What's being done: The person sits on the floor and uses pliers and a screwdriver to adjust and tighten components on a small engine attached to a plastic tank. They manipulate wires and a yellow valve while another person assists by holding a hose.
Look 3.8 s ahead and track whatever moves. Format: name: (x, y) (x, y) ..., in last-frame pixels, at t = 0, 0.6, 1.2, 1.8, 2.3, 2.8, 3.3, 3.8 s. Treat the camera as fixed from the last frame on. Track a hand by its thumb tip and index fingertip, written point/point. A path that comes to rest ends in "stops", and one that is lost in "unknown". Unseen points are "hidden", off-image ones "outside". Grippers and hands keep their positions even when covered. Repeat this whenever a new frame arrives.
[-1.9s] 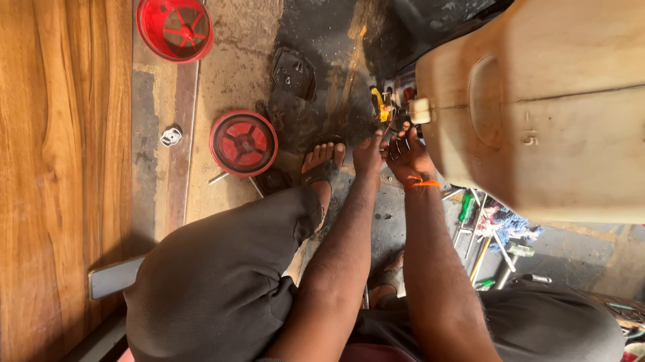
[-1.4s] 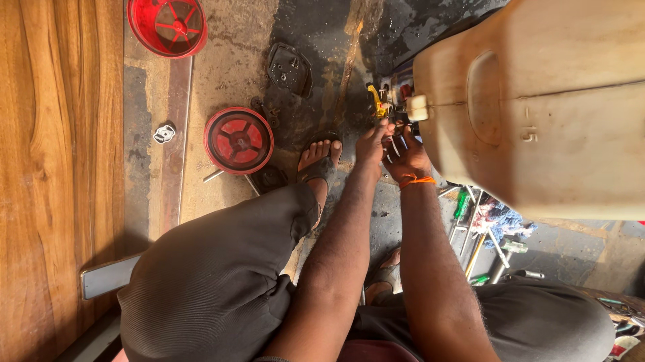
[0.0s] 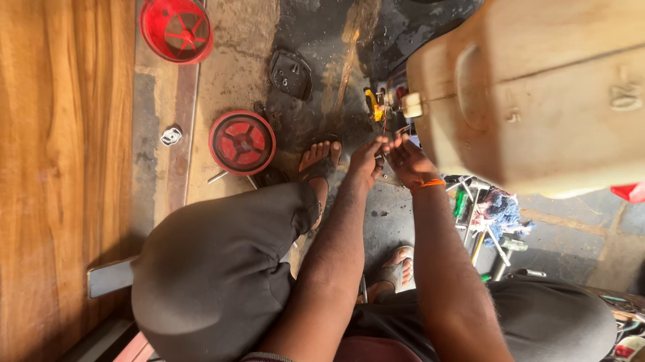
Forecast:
pink-handled pliers: hidden (450, 294) (450, 294) (450, 294) (438, 260) (423, 221) (405, 171) (399, 156)
left hand: (383, 131)/(389, 135) (388, 148)/(394, 145) (382, 154)/(369, 167) (472, 186)/(449, 209) outside (371, 101)/(372, 116) (385, 93)/(387, 103) (384, 99)/(380, 109)
right hand: (401, 117)/(393, 117) (500, 232)/(508, 216) (479, 316)/(471, 298) (475, 285)/(477, 282) (430, 290)/(448, 294) (576, 339)/(592, 333) (399, 190)/(391, 179) (395, 170)/(386, 157)

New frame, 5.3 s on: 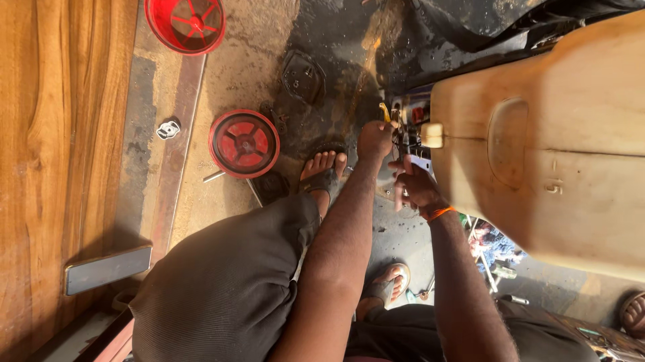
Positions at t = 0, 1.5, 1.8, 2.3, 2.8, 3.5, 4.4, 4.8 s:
pink-handled pliers: (403, 166) (403, 151) stops
right hand: (395, 177)/(388, 160) (394, 153)/(396, 153) (392, 147)/(394, 147) (393, 149)/(392, 152) (395, 161)/(396, 163) (396, 172)/(394, 167) stops

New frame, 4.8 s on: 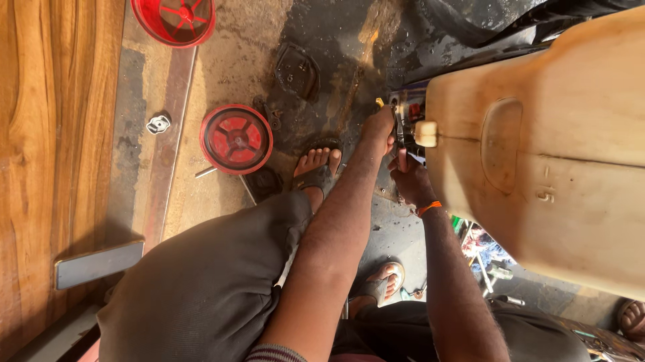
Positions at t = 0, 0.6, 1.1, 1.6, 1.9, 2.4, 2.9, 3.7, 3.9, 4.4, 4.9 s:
pink-handled pliers: (401, 145) (399, 146) (399, 146) (399, 149) (398, 147) (389, 178) (406, 145) hidden hidden hidden hidden
left hand: (385, 103)/(393, 122) (389, 103)/(394, 128) (385, 100)/(394, 127) (393, 98)/(399, 121) (390, 105)/(394, 130) (393, 102)/(383, 115) (391, 105)/(384, 124) (386, 108)/(378, 109) (388, 110)/(378, 112) (353, 55)/(323, 49) (363, 95)/(356, 92)
right hand: (391, 168)/(389, 163) (390, 172)/(388, 165) (389, 169)/(387, 164) (386, 166)/(386, 159) (387, 168)/(385, 164) (372, 187)/(367, 170) (382, 133)/(400, 120) (390, 143)/(381, 142) (392, 156)/(382, 155) (417, 161)/(413, 152) (439, 137)/(426, 135)

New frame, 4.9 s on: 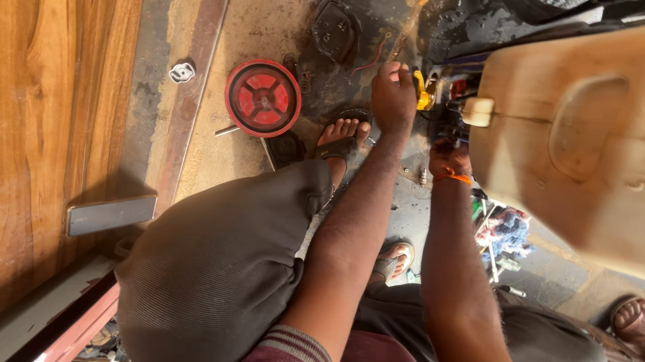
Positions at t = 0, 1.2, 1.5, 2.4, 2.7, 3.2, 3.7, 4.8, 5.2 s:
green-handled screwdriver: (467, 288) (467, 288) (467, 288) (467, 288) (473, 289) outside (481, 224) (480, 211) (477, 214)
small metal spark plug: (423, 176) (455, 186) hidden hidden hidden hidden (456, 181) (460, 175) (459, 177)
left hand: (405, 65)/(396, 61) (474, 170)/(477, 178) (470, 169)/(465, 178) (449, 169)/(446, 172) (463, 171)/(465, 176) (469, 179)/(469, 180) stops
right hand: (474, 120)/(460, 117) (492, 196)/(472, 200) (560, 296)/(554, 276) (454, 294)/(451, 295) (474, 288)/(473, 293) outside (479, 223)/(486, 217) (481, 216)/(485, 209) (478, 213)/(480, 205)

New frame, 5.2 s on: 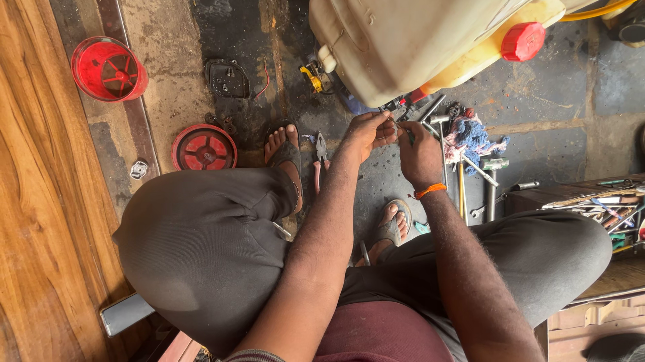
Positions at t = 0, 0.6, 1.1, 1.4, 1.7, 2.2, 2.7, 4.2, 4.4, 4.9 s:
green-handled screwdriver: (407, 134) (404, 132) (392, 131) hidden hidden hidden hidden (393, 134) (387, 133) hidden
small metal spark plug: (392, 121) (387, 122) (383, 124) (381, 124) (381, 130) (385, 129) (386, 123) (376, 126) (377, 127) (382, 124)
left hand: (388, 111)/(391, 115) (383, 109)/(389, 116) (384, 114)/(388, 123) (380, 111)/(384, 120) (377, 112)/(384, 124) (381, 109)/(387, 122) (382, 107)/(389, 119) (368, 109)/(376, 114) (372, 112)/(378, 117) (381, 107)/(387, 117)
right hand: (400, 131)/(402, 126) (393, 127)/(394, 122) (388, 129)/(387, 125) (384, 122)/(384, 121) (384, 132)/(387, 133) (386, 131)/(390, 134) (387, 131)/(391, 133) (383, 131)/(385, 127) (381, 129)/(385, 125) (388, 117)/(378, 130)

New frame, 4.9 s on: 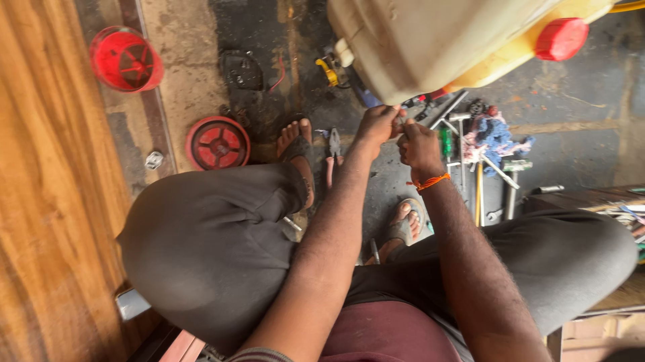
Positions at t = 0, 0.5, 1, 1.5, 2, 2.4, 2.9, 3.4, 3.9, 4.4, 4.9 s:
right hand: (406, 114)/(395, 128) (398, 124)/(405, 133) (411, 117)/(401, 130) (415, 114)/(407, 130) (409, 113)/(413, 125) (401, 121)/(411, 128) (412, 122)/(414, 129) (406, 119)/(407, 127) (408, 117)/(404, 129) (411, 115)/(403, 128) (406, 119)/(413, 123)

